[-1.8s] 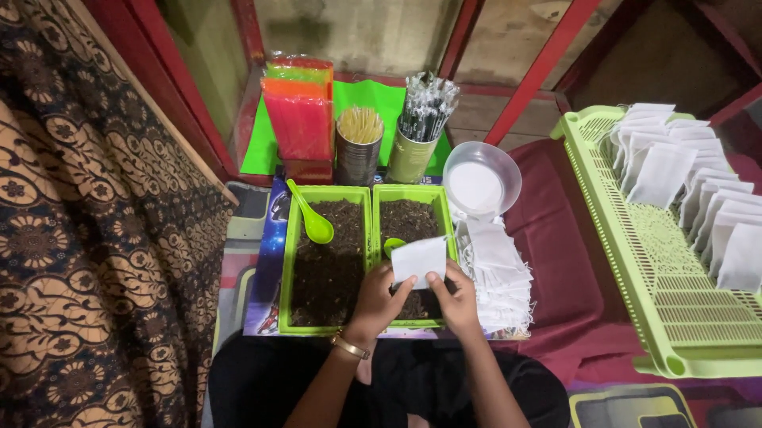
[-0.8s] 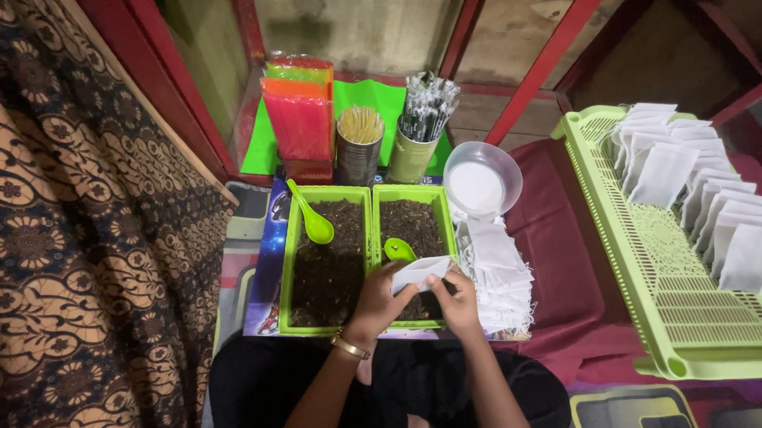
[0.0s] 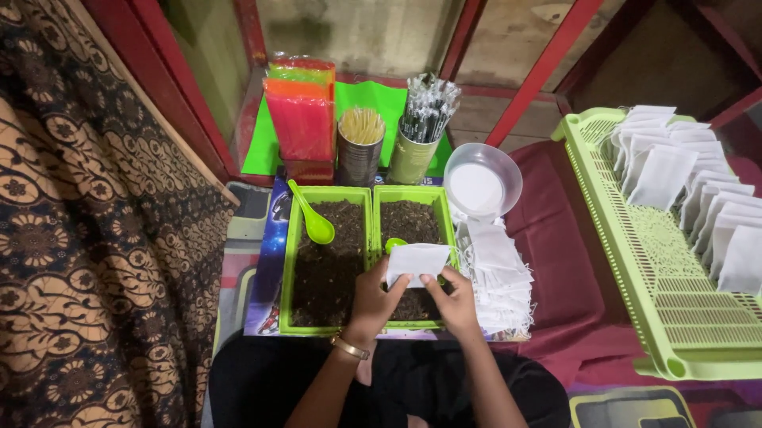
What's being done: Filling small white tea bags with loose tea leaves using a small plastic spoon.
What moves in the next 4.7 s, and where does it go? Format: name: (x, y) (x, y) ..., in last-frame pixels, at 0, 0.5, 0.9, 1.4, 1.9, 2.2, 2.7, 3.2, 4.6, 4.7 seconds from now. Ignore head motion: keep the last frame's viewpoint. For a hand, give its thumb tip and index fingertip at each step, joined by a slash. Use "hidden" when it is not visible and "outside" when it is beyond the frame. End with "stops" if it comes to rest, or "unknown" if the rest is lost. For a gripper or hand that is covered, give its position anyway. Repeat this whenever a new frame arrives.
small white tea bag: (418, 263) (421, 260) (427, 254) (421, 261) (424, 267) (422, 273) (417, 275) (415, 274) (414, 289) (414, 287)
left hand: (411, 275)/(404, 256) (418, 284)/(406, 253) (400, 268)/(394, 239) (389, 260)/(400, 246) (414, 281)/(411, 250) (420, 284)/(425, 261) (407, 270)/(412, 266) (411, 276)/(414, 274) (415, 277)/(414, 268) (417, 279)/(411, 268)
right hand: (421, 279)/(421, 274) (424, 276)/(424, 271) (437, 275)/(438, 284) (443, 269)/(441, 268) (430, 273)/(437, 277) (423, 279)/(429, 283) (445, 277)/(427, 266) (419, 285)/(415, 272) (418, 280)/(418, 277) (418, 279)/(417, 277)

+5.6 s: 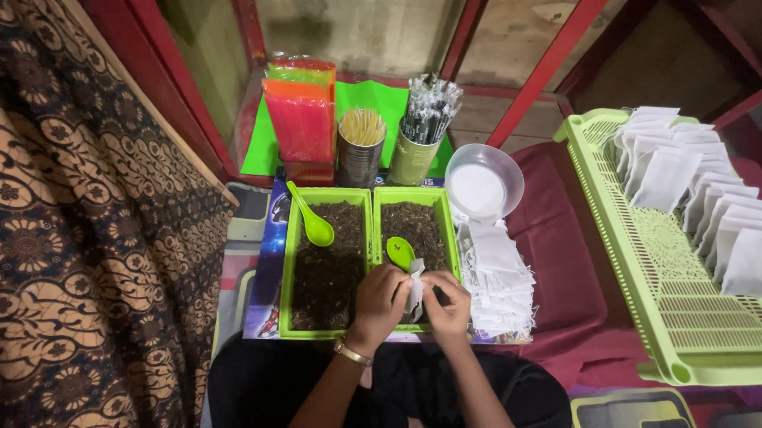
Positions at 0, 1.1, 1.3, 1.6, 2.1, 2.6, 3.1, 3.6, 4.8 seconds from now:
small white tea bag: (414, 289) (427, 290) (424, 286) (416, 287) (414, 287) (416, 286) (414, 284) (376, 262) (380, 265)
green plastic spoon: (404, 256) (404, 256) (404, 256) (404, 256) (404, 256) (404, 256) (404, 256) (404, 256) (421, 254)
left hand: (413, 277)/(409, 283) (425, 291)/(415, 264) (419, 283)/(414, 272) (403, 273)/(408, 269) (401, 274)/(403, 263) (416, 303)/(416, 254) (402, 297)/(416, 264) (384, 271)/(372, 241) (390, 269)/(371, 238)
right hand: (422, 283)/(417, 279) (444, 276)/(439, 275) (436, 278)/(432, 277) (440, 275)/(436, 275) (430, 282)/(428, 277) (430, 288)/(427, 281) (427, 286)/(436, 254) (440, 283)/(445, 264) (436, 273)/(431, 263)

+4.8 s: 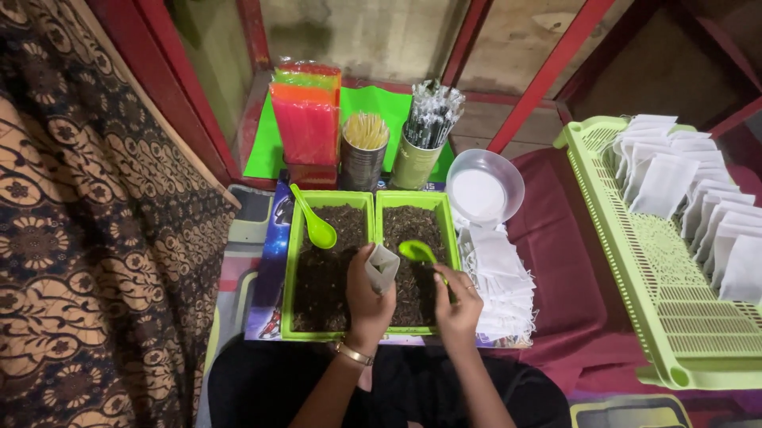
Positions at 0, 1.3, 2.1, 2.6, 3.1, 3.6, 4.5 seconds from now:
small white tea bag: (381, 269) (390, 266) (395, 269) (382, 263) (402, 275) (426, 264) (429, 263)
green plastic spoon: (424, 257) (444, 264) (437, 256) (432, 260) (411, 254) stops
left hand: (391, 272)/(373, 242) (394, 282)/(384, 245) (394, 286)/(383, 244) (393, 274)/(388, 248) (392, 272)/(407, 253) (422, 291)/(410, 279) (420, 289)/(410, 284)
right hand: (437, 276)/(432, 267) (476, 282)/(475, 271) (455, 301)/(455, 289) (455, 281)/(457, 265) (432, 286)/(433, 261) (442, 279)/(433, 279) (429, 287)/(427, 284)

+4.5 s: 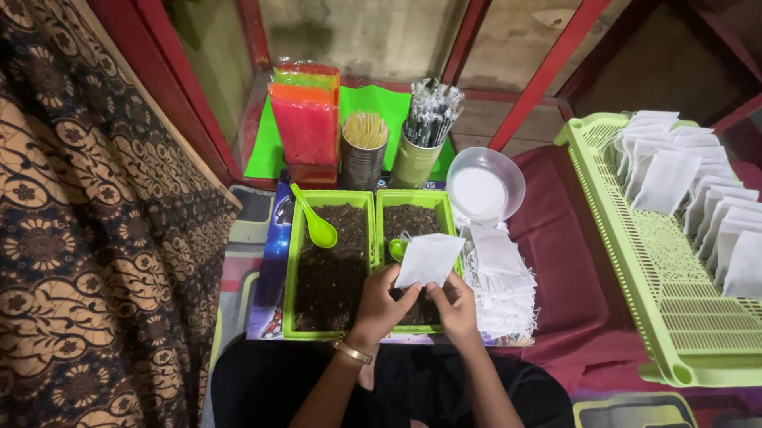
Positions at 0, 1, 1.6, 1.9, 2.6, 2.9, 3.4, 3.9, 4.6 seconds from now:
small white tea bag: (429, 260) (417, 269) (422, 277) (420, 272) (425, 284) (428, 284) (428, 287) (425, 273) (421, 264)
left hand: (420, 287)/(410, 281) (423, 278)/(410, 293) (419, 280)/(413, 278) (414, 269)/(404, 294) (422, 293)/(421, 276) (417, 293)/(421, 275) (404, 285)/(418, 280) (420, 277)/(398, 300) (421, 286)/(409, 282)

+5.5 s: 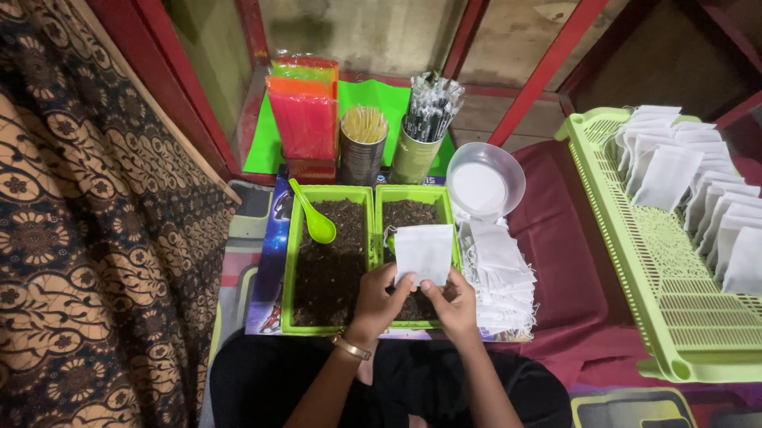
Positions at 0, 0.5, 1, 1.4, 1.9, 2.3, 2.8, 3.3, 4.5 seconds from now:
small white tea bag: (424, 253) (423, 262) (424, 274) (426, 273) (423, 276) (421, 273) (427, 267) (426, 269) (408, 251)
left hand: (412, 274)/(412, 280) (423, 284)/(410, 284) (423, 277)/(412, 280) (423, 285)/(418, 274) (428, 280)/(416, 294) (428, 280)/(419, 269) (415, 272)/(413, 259) (417, 276)/(402, 249) (402, 273)/(404, 264)
right hand: (419, 284)/(426, 266) (427, 280)/(425, 269) (430, 279)/(427, 275) (435, 276)/(427, 275) (431, 278)/(425, 275) (429, 278)/(422, 279) (442, 272)/(433, 274) stops

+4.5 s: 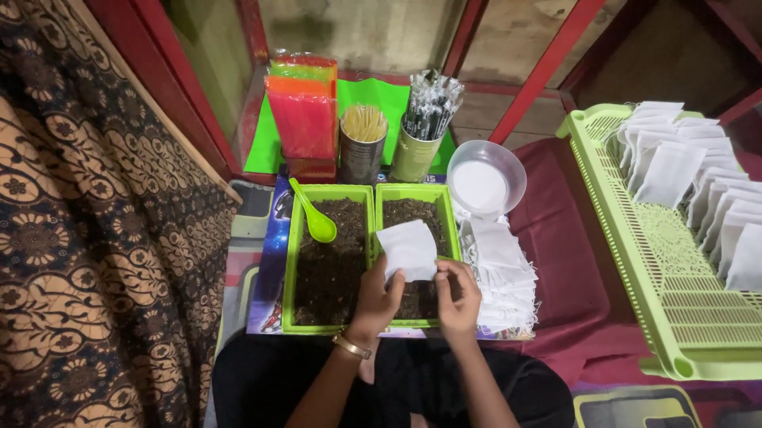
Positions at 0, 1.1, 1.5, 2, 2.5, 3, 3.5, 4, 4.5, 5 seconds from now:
small white tea bag: (408, 251) (427, 284) (426, 276) (423, 276) (426, 277) (422, 282) (417, 277) (392, 262) stops
left hand: (402, 272)/(405, 264) (419, 282)/(421, 277) (413, 272)/(409, 289) (415, 278)/(408, 282) (419, 281)/(414, 280) (409, 288)/(419, 254) (404, 284)/(412, 261) (385, 269)/(389, 248) stops
right hand: (440, 273)/(435, 261) (448, 277)/(450, 274) (452, 273)/(449, 270) (440, 283)/(451, 274) (429, 284)/(426, 281) (431, 290)/(426, 288) (437, 292)/(432, 290) (431, 273)/(440, 250) (434, 271)/(431, 264) (427, 278)/(417, 266)

